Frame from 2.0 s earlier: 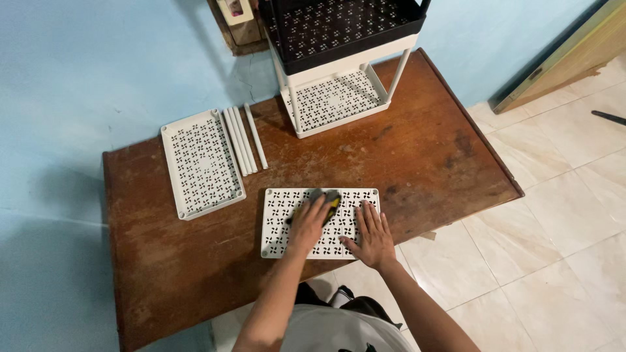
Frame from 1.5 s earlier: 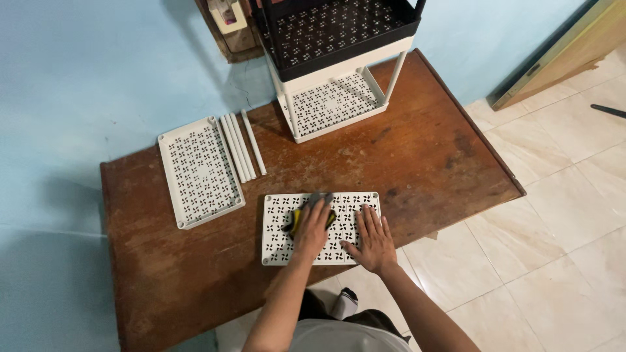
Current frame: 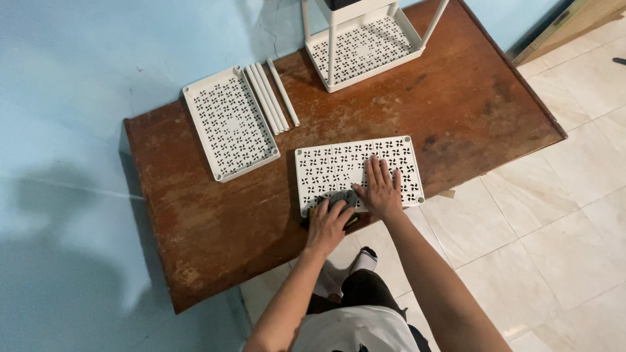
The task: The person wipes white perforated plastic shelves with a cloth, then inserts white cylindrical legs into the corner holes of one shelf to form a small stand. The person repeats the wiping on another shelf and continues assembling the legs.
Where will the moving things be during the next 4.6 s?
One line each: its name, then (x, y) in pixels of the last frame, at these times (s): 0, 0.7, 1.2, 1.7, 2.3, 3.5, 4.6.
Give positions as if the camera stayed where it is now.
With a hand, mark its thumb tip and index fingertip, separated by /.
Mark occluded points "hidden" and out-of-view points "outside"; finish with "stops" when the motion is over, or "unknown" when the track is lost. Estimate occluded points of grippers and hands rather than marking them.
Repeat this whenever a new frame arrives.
white perforated plastic shelf: (358, 176) (357, 176) (359, 175) (358, 175) (367, 171) stops
yellow and gray cloth: (335, 207) (339, 197) (320, 183) (297, 163) (349, 161) (346, 164) (319, 156)
left hand: (340, 225)/(351, 209) (345, 212)/(357, 194) (324, 194)/(335, 178) (296, 182)/(303, 160) (352, 174)/(365, 150) (356, 171)/(364, 152) (327, 160)/(335, 143)
right hand: (355, 185)/(369, 160) (360, 188)/(367, 160) (356, 185)/(370, 161) (364, 186)/(370, 162) (373, 172)/(382, 147) stops

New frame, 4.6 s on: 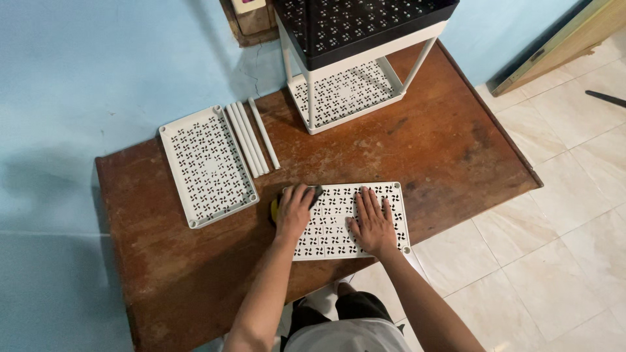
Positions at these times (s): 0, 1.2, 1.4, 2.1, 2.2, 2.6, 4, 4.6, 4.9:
yellow and gray cloth: (295, 201) (306, 246) (279, 247) (354, 255) (364, 260) (405, 246) (381, 197) (363, 207) (369, 192)
left hand: (303, 206)/(312, 189) (320, 256)/(328, 241) (293, 256)/(301, 242) (357, 255)/(352, 245) (364, 247)/(359, 240) (322, 240)/(321, 221) (331, 210)/(328, 186) stops
right hand: (349, 218)/(359, 193) (350, 244)/(366, 221) (350, 244)/(367, 221) (364, 272)/(371, 234) (360, 275)/(373, 237) (406, 250)/(412, 227) (384, 193)/(386, 176) (361, 216)/(361, 195) (368, 189)/(372, 176)

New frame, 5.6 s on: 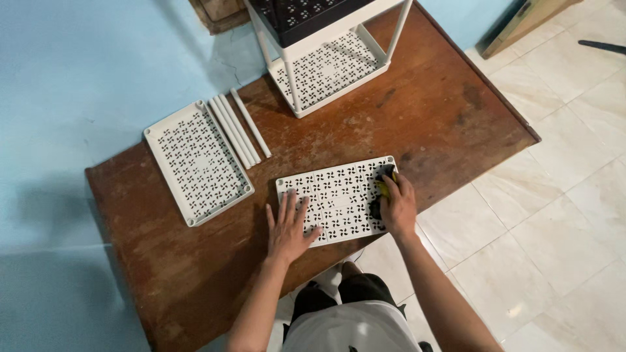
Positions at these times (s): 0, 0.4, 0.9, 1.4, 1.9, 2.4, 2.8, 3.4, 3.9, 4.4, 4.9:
white perforated plastic shelf: (340, 202) (337, 205) (338, 211) (336, 212) (338, 208) (337, 210) (341, 217) (340, 210) (339, 216) (341, 219) (341, 212)
yellow and gray cloth: (384, 190) (325, 220) (332, 226) (382, 226) (321, 239) (407, 225) (410, 201) (339, 204) (319, 211) (333, 208) (364, 186)
left hand: (318, 230)/(305, 199) (321, 242)/(301, 206) (305, 258)/(307, 240) (301, 256)/(305, 239) (305, 255)/(305, 239) (308, 257)/(308, 237) (297, 242)/(288, 225) (285, 223)/(288, 202) (308, 231)/(289, 207) (305, 227)/(292, 208) (306, 211)/(297, 193)
right hand: (384, 196)/(385, 176) (330, 234)/(324, 218) (333, 237)/(333, 222) (388, 237)/(383, 220) (325, 256)/(318, 243) (410, 229)/(412, 210) (416, 205)/(413, 184) (348, 213)/(341, 191) (328, 226)/(320, 204) (337, 217)/(339, 196) (365, 192)/(369, 171)

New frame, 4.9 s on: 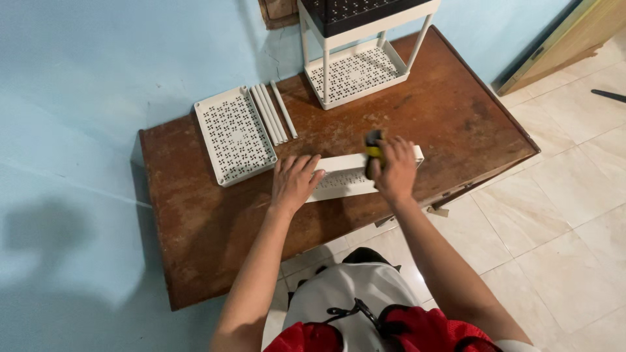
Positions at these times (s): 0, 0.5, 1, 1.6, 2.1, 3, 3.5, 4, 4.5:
white perforated plastic shelf: (352, 176) (358, 182) (356, 185) stops
yellow and gray cloth: (375, 153) (399, 161) (383, 169) (380, 169) (384, 163) (350, 171) (348, 174) (365, 173) (375, 167)
left hand: (322, 171)/(316, 156) (336, 180)/(327, 163) (336, 182)/(329, 166) (341, 185)/(335, 167) (341, 182)/(336, 164) (341, 185)/(337, 167) (340, 190)/(337, 169) (322, 189)/(324, 171) (325, 186)/(325, 167)
right hand: (375, 159)/(380, 139) (398, 163)/(400, 143) (386, 174)/(386, 154) (383, 176)/(384, 155) (381, 166)/(385, 150) (353, 178)/(353, 159) (355, 182)/(358, 163) (367, 177)/(372, 162) (378, 170)/(380, 152)

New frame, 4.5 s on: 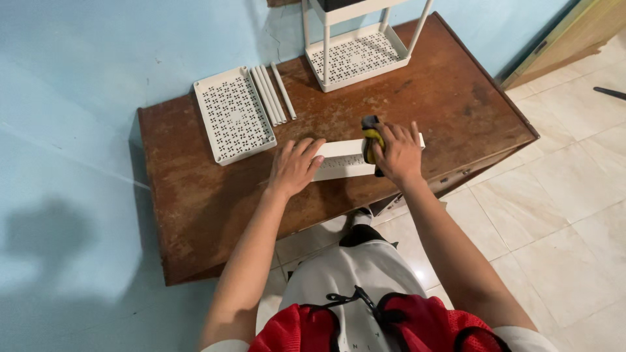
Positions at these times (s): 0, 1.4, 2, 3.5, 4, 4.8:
white perforated plastic shelf: (350, 159) (354, 156) (344, 158) (356, 131) (381, 126) (356, 131)
yellow and gray cloth: (372, 140) (343, 139) (363, 137) (379, 94) (386, 93) (387, 93)
left hand: (321, 157)/(322, 139) (339, 156)/(333, 137) (358, 161)/(351, 134) (325, 108)/(322, 103) (359, 102)/(352, 95) (333, 108)/(329, 100)
right hand: (375, 143)/(377, 125) (346, 148)/(346, 128) (367, 146)/(366, 126) (386, 102)/(385, 82) (394, 102)/(393, 80) (394, 92)/(394, 74)

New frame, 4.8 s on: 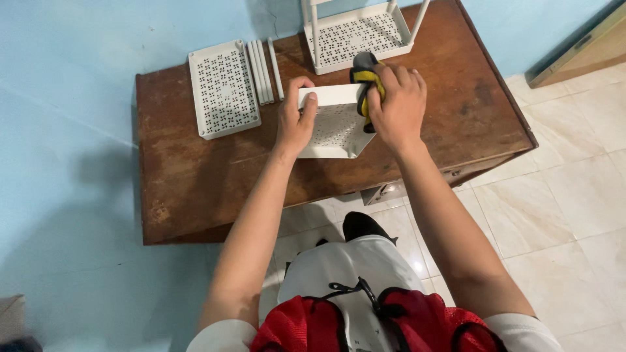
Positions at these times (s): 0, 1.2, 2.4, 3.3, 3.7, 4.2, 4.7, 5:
yellow and gray cloth: (368, 84) (358, 77) (328, 92) (331, 84) (353, 82) (351, 81) (347, 81) (332, 82)
left hand: (312, 94)/(310, 86) (301, 97)/(299, 90) (305, 95)/(304, 89) (299, 95)/(299, 88) stops
right hand: (375, 84)/(377, 65) (362, 79)/(367, 59) (335, 98)/(335, 75) (341, 92)/(339, 68) (358, 89)/(358, 65) (356, 88)/(357, 64) (354, 89)/(353, 65) (340, 91)/(338, 70)

